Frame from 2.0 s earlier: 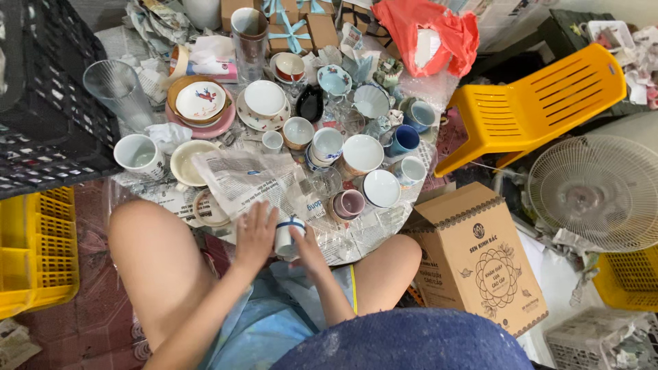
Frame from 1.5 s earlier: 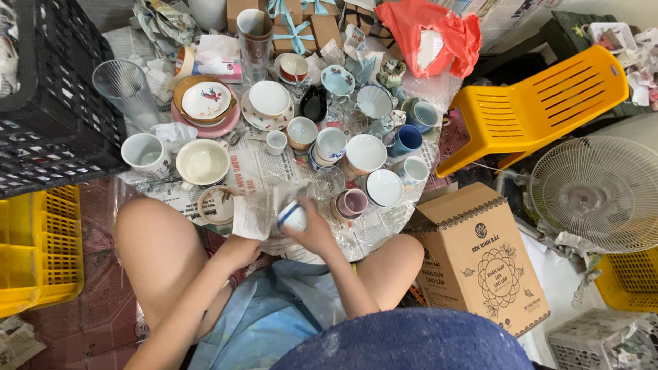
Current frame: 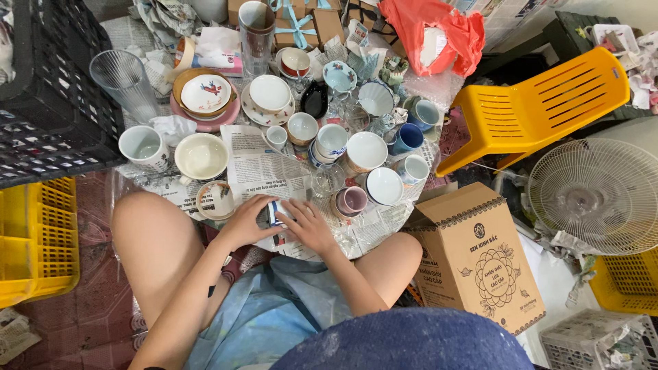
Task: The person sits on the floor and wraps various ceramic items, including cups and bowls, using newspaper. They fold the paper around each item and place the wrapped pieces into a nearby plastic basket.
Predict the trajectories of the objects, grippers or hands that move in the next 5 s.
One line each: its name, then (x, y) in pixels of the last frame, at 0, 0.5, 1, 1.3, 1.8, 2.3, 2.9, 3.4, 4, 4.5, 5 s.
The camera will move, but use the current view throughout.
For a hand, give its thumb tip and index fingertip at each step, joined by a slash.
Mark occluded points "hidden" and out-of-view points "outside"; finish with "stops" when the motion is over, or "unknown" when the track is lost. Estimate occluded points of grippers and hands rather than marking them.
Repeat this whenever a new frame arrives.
newspaper wrapping sheet: (265, 177) (266, 174) (268, 189) (267, 192) (266, 193) (269, 196) (268, 198) (269, 209) (276, 220) (269, 223) (266, 219)
left hand: (281, 230)/(276, 196) (280, 232)/(278, 197) (278, 230)/(269, 208) (274, 227)/(269, 208) (274, 247)/(274, 212) (276, 227)/(277, 211) (272, 236)/(269, 210) (265, 252)/(269, 216) (266, 243)/(264, 211) (267, 242)/(263, 209) (270, 238)/(258, 205)
right hand: (287, 230)/(278, 212) (283, 233)/(283, 200) (284, 230)/(282, 210) (283, 233)/(277, 212) (278, 234)/(274, 214) (276, 249)/(275, 222) (277, 242)/(280, 192) (275, 254)/(279, 213) (297, 243)/(297, 211) (279, 255)/(269, 212) (279, 243)/(268, 208)

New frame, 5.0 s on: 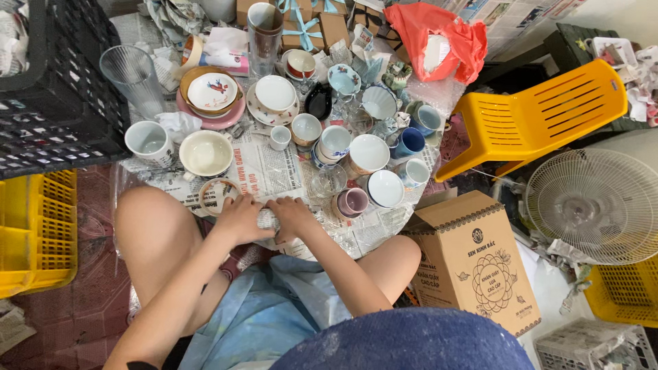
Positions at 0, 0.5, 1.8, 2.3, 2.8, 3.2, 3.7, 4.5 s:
left hand: (270, 237)/(259, 204) (267, 239)/(259, 209) (276, 227)/(276, 218) (272, 223)/(283, 222) (270, 224)/(280, 221) (262, 220)/(277, 219) (253, 213)/(270, 215) (272, 222)/(285, 222)
right hand: (279, 243)/(269, 207) (277, 239)/(269, 197) (274, 251)/(294, 214) (292, 248)/(295, 230) (292, 244)/(303, 235) (284, 244)/(286, 241) (279, 270)/(271, 239) (292, 240)/(306, 233)

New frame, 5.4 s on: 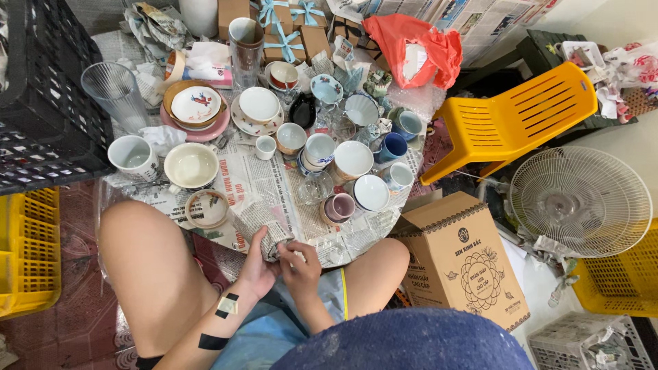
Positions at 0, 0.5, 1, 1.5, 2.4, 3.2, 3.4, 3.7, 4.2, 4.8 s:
newspaper wrapping sheet: (263, 224) (248, 218) (277, 231) (274, 229) (274, 227) (276, 236) (272, 241) (283, 235) (278, 238) (277, 228)
left hand: (262, 229)/(282, 233) (259, 229)/(269, 229) (279, 249)/(263, 213) (284, 246)/(267, 214) (282, 246)/(269, 215) (278, 249)/(273, 218) (277, 251)/(271, 221) (279, 251)/(272, 219) (274, 248)/(273, 225) (281, 243)/(269, 218)
right hand: (280, 256)/(282, 244) (271, 265)/(275, 254) (287, 246)/(299, 220) (282, 243)/(283, 235) (272, 251)/(275, 228) (288, 235)/(289, 224) (286, 236)/(285, 222) (270, 245)/(299, 223) (295, 236)/(303, 218) (283, 241)/(285, 232)

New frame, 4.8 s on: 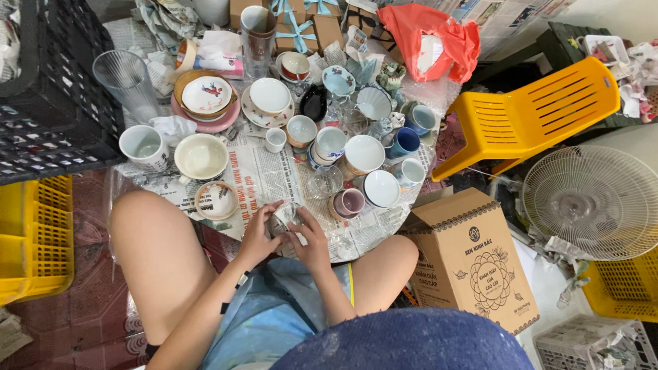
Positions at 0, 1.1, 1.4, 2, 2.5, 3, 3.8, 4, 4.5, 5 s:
roll of masking tape: (216, 200) (262, 210) (252, 207) (248, 237) (255, 266) (253, 262) (227, 206) (224, 200) stops
strip of masking tape: hidden hidden hidden hidden hidden hidden (332, 246) (338, 237) (305, 223) (297, 238)
left hand: (287, 235)/(275, 209) (274, 229)/(271, 215) (265, 233)/(263, 218) (251, 247)/(239, 240) (265, 277)/(268, 261) (266, 275)/(267, 267) (251, 218)/(247, 192) (262, 232)/(266, 205) (274, 236)/(280, 220) (281, 228)/(285, 219)
right hand: (289, 234)/(291, 224) (281, 222)/(283, 213) (274, 236)/(275, 229) (271, 246)/(272, 244) (280, 267)/(296, 239) (275, 275)/(280, 271) (323, 241)/(325, 231) (333, 234)/(338, 225) (303, 230)/(304, 219) (297, 245)/(297, 239)

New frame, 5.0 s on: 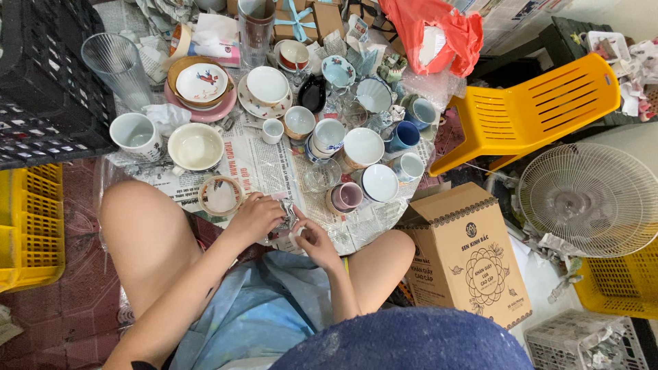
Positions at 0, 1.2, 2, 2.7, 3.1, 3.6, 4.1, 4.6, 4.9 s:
roll of masking tape: (221, 195) (221, 195) (221, 195) (221, 195) (221, 195) (237, 191) (241, 212) (237, 229) (248, 258)
strip of masking tape: (296, 232) (296, 214) hidden hidden hidden hidden hidden hidden hidden
left hand: (280, 222)/(284, 213) (291, 234)/(285, 219) (289, 245)/(287, 216) (282, 249)/(279, 213) (281, 246)/(280, 212) (244, 210)/(243, 198) (251, 238)/(248, 213) (248, 251)/(255, 221) (258, 269)/(260, 255)
right hand: (296, 240)/(296, 234) (296, 210)/(304, 195) (280, 211)/(299, 203) (288, 217)/(304, 201) (288, 216)/(307, 203) (279, 223)/(286, 208) (257, 252)/(263, 248) (260, 266)/(266, 267) (276, 254)/(288, 256)

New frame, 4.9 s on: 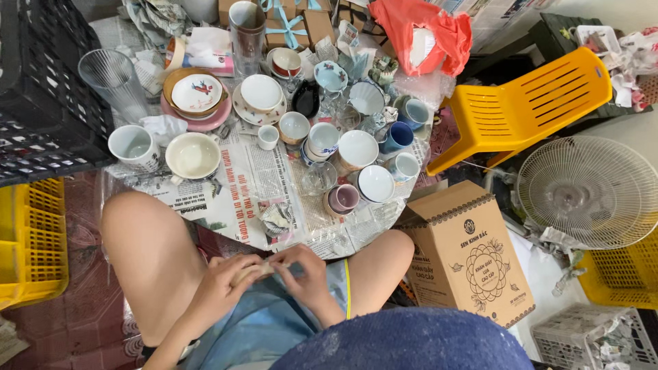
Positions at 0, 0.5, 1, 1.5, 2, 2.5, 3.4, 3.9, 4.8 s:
roll of masking tape: (245, 269) (242, 251) (210, 200) stops
strip of masking tape: hidden (258, 246) (302, 216) (304, 219) (299, 221) (294, 221) (283, 221) stops
left hand: (256, 280)/(258, 265) (247, 244)/(250, 241) (221, 216)/(231, 197) (233, 213)/(232, 184) (289, 239)/(263, 203) (279, 233)/(279, 212) (277, 230)/(272, 229) stops
right hand: (273, 264)/(285, 265) (260, 272)/(260, 267) (295, 223)/(304, 220) (309, 218)/(312, 216) (304, 220)/(308, 218) (301, 220)/(304, 218) (284, 228)/(295, 222) (290, 229)/(294, 227) (296, 219)/(300, 219)

